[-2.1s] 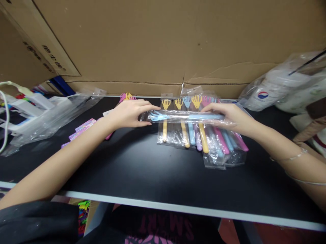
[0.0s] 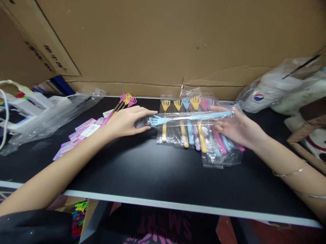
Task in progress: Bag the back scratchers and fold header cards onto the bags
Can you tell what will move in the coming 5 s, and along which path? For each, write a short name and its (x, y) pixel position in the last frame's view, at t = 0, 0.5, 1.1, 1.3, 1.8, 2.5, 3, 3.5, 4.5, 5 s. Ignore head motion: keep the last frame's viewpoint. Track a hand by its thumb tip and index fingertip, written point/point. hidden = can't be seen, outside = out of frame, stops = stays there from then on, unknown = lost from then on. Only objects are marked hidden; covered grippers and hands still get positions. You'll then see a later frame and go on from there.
blue back scratcher in clear bag: (190, 118) (186, 121) (184, 120) (183, 121) (183, 119) (183, 121) (181, 121) (182, 118) (177, 128) (176, 125)
left hand: (150, 126)/(155, 113) (152, 128)/(157, 116) (151, 127)/(156, 115) (151, 127)/(156, 117) (151, 129)/(156, 117) (156, 135)/(159, 119) (157, 131)/(155, 125) (156, 121)/(154, 119) (172, 112)/(178, 107) (176, 161)/(181, 149)
right hand: (227, 107)/(211, 111) (224, 117)/(211, 121) (219, 117)/(212, 116) (219, 119)/(212, 118) (218, 123)/(212, 113) (218, 112)/(214, 113) (217, 115)/(212, 112) (222, 116)/(216, 111) (185, 148)/(187, 154) (186, 148)/(188, 152)

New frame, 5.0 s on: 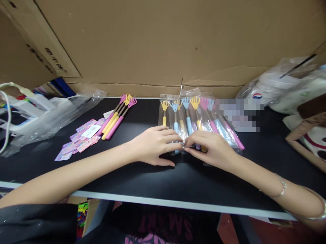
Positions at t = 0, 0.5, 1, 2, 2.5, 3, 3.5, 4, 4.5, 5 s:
blue back scratcher in clear bag: (176, 125) (175, 126) (173, 125) (174, 125) (173, 121) (180, 117) (185, 117) (184, 115) (180, 118) (181, 116)
left hand: (177, 161)/(181, 148) (178, 147)/(175, 148) (178, 143)/(177, 143) (174, 143)/(176, 142) (172, 137)/(177, 136) (190, 134)/(195, 131) (175, 126)/(179, 120) (165, 128)/(165, 117) (165, 124)/(166, 111) (166, 126)/(171, 111)
right hand: (187, 147)/(188, 151) (188, 144)/(189, 148) (186, 143)/(182, 147) (188, 145)/(182, 145) (186, 150)/(179, 140) (192, 134)/(188, 126) (196, 132)/(191, 123) (196, 129)/(191, 122) (189, 127)/(185, 120) (185, 124)/(183, 116)

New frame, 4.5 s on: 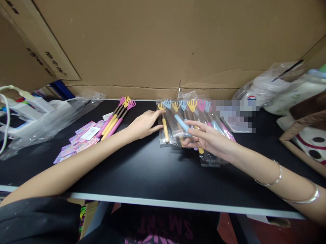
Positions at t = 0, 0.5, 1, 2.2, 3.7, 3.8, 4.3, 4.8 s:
pink back scratcher: (121, 119) (121, 119) (121, 119) (121, 119) (120, 121) (120, 120) (126, 123) (150, 128)
left hand: (163, 126)/(164, 113) (165, 128)/(169, 113) (164, 129)/(170, 121) (160, 127)/(167, 122) (132, 115)/(132, 116) (127, 114)/(124, 115) (131, 119)/(130, 119) (148, 129)/(152, 127)
right hand: (186, 128)/(182, 122) (183, 125)/(181, 118) (177, 133)/(175, 126) (178, 138)/(176, 135) (178, 137)/(178, 133) stops

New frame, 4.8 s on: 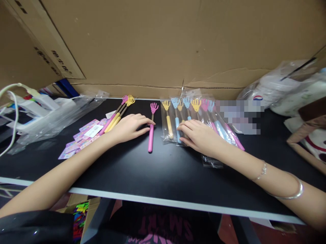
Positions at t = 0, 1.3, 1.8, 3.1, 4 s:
empty clear plastic bag: hidden (65, 116) (63, 115) (171, 126) (171, 125)
left hand: (150, 128)/(154, 126) (99, 109)/(90, 111) (98, 102)/(92, 104) (151, 125)/(162, 125) (155, 126)/(156, 123)
right hand: (180, 137)/(179, 132) (180, 137)/(180, 133) (180, 136)/(179, 132) (187, 126)/(181, 128) (194, 121)/(188, 124)

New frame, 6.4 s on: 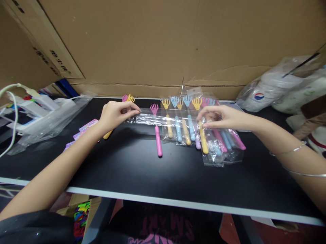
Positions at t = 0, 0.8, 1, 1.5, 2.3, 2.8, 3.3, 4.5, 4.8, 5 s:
empty clear plastic bag: (167, 118) (166, 114) (163, 111) (134, 82) (166, 124) (169, 124) (177, 134) (160, 131) stops
left hand: (140, 111)/(138, 113) (138, 109)/(136, 111) (135, 106)/(132, 107) (90, 74)/(82, 77) (168, 146)/(164, 141) (161, 137)/(164, 129) (161, 140)/(168, 121) (156, 140)/(158, 122) (156, 137)/(158, 123) (155, 134)/(157, 120)
right hand: (201, 125)/(199, 120) (202, 124)/(199, 122) (199, 123)/(198, 118) (205, 107)/(204, 102) (173, 162)/(163, 140) (179, 139)/(182, 138) (185, 146)/(182, 140) (183, 127)/(188, 121) (185, 124)/(189, 119) (187, 122)/(191, 118)

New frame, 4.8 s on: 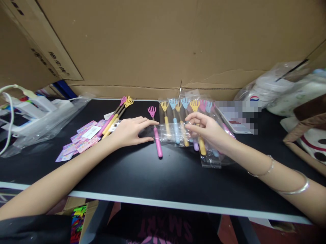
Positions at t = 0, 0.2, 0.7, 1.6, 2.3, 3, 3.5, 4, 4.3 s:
empty clear plastic bag: (159, 132) (158, 130) (157, 127) (157, 128) (157, 129) (157, 130) (157, 130) (156, 129) (153, 129)
left hand: (154, 138)/(156, 125) (153, 136)/(155, 122) (151, 132)/(153, 119) (150, 132)/(154, 119) (152, 135)/(157, 121) (153, 137)/(157, 121) (151, 133)/(157, 122) (153, 136)/(160, 123) (153, 133)/(162, 125)
right hand: (183, 126)/(187, 121) (185, 124)/(189, 120) (187, 118)/(184, 115) (185, 122)/(181, 115) (182, 127)/(184, 120) (186, 123)/(183, 116) (184, 123)/(181, 117) (181, 127)/(177, 114) (179, 131)/(173, 117)

